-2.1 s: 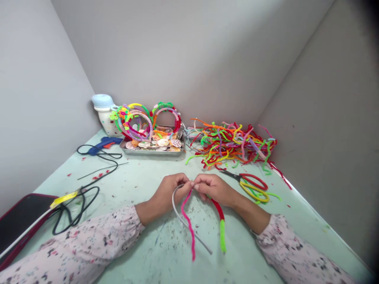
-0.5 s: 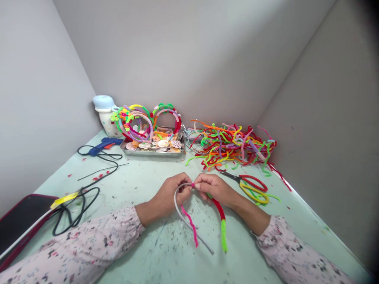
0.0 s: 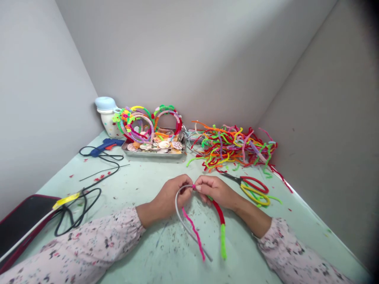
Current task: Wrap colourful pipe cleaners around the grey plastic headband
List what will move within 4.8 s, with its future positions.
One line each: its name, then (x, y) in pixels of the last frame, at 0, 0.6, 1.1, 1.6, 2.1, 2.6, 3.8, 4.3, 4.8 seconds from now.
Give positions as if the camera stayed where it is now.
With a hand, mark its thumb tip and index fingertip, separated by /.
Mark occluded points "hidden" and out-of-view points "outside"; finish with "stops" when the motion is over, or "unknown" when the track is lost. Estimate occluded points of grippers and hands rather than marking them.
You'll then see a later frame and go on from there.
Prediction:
grey headband partly wrapped in green and red: (194, 188) (194, 185) (194, 186) (194, 186) (196, 189) (195, 188) (193, 184) stops
pink pipe cleaner: (190, 221) (189, 220) (189, 222) (188, 223) (187, 227) (186, 229) (182, 224) (176, 218) (176, 218)
scissors with red and yellow handles: (247, 185) (247, 185) (247, 185) (247, 185) (247, 185) (244, 183) (255, 181) (214, 192) (212, 196)
right hand: (197, 188)/(197, 192) (196, 189)/(195, 189) (197, 188)/(196, 192) (200, 187)/(195, 189) (201, 188)/(197, 192) (238, 182)/(232, 178) (248, 185)/(237, 171) (210, 203)/(207, 183) (210, 206)/(205, 187)

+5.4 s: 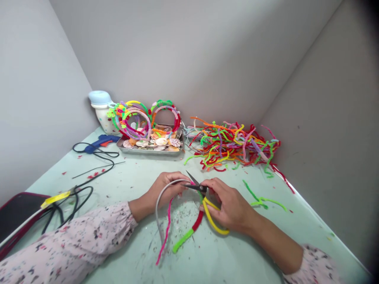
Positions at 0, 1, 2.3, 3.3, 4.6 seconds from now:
grey headband partly wrapped in green and red: (188, 181) (188, 182) (187, 181) (186, 186) (189, 191)
pink pipe cleaner: (169, 219) (169, 218) (170, 219) (181, 222) (173, 230)
scissors with red and yellow handles: (208, 196) (208, 197) (219, 185) stops
left hand: (188, 186)/(193, 186) (189, 187)/(193, 186) (190, 185)/(191, 187) (187, 188)/(187, 190) (187, 192)/(189, 194)
right hand: (205, 207)/(201, 187) (205, 206)/(202, 188) (220, 184)/(213, 174) (192, 187)/(191, 191) (192, 189)/(194, 194)

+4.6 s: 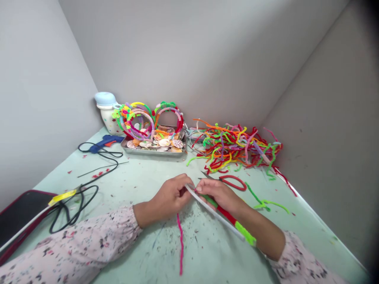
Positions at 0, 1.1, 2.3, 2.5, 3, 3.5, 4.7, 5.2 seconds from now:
grey headband partly wrapped in green and red: (195, 192) (200, 195) (194, 184) (193, 181) (193, 182) (193, 182) (193, 183) (195, 186)
pink pipe cleaner: (181, 229) (181, 226) (184, 169) (186, 168) (189, 166) (189, 166) (185, 167) (183, 165)
left hand: (193, 192)/(195, 194) (195, 193)/(200, 197) (196, 184)/(195, 187) (193, 182)/(194, 184) (192, 180)/(193, 185) (192, 181)/(194, 186) stops
right hand: (198, 189)/(200, 194) (203, 194)/(205, 197) (200, 185)/(199, 189) (198, 186)/(196, 187) (198, 186)/(197, 188) (199, 185)/(198, 189) (199, 185)/(197, 189) (199, 186)/(195, 188)

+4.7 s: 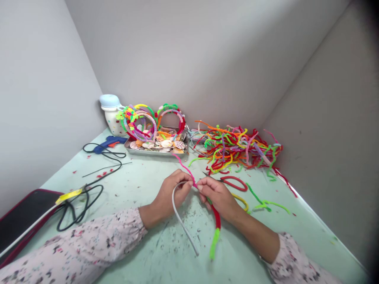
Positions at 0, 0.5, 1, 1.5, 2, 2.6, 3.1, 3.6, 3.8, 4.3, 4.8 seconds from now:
grey headband partly wrapped in green and red: (194, 185) (195, 187) (196, 188) (197, 191) (196, 189) (196, 188) (195, 189) stops
pink pipe cleaner: (186, 168) (184, 166) (187, 163) (185, 180) (185, 185) (179, 194) (177, 223) (183, 225) (185, 223) (188, 219) (188, 231)
left hand: (191, 183)/(193, 186) (191, 184)/(195, 188) (189, 188)/(196, 188) (195, 191)/(197, 192) (196, 189)/(196, 190) (197, 183)/(192, 196) (195, 191)/(193, 197) (192, 193)/(192, 197) (192, 193)/(193, 196) (191, 194)/(193, 196) (192, 195)/(196, 197)

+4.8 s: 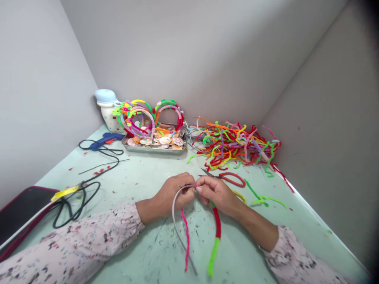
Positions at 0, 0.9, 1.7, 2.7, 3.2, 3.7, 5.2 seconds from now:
pink pipe cleaner: (187, 226) (167, 222) (167, 222) (188, 183) (187, 184) (197, 192) (192, 168)
left hand: (191, 191)/(195, 193) (194, 187)/(197, 186) (193, 188)/(198, 188) (191, 185)/(196, 184) (191, 184)/(200, 184) (193, 185)/(198, 188) (196, 180)/(196, 187)

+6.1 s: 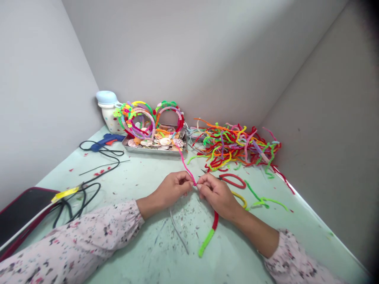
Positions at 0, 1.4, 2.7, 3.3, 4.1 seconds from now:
pink pipe cleaner: (186, 167) (180, 166) (179, 176) (177, 176) (176, 190)

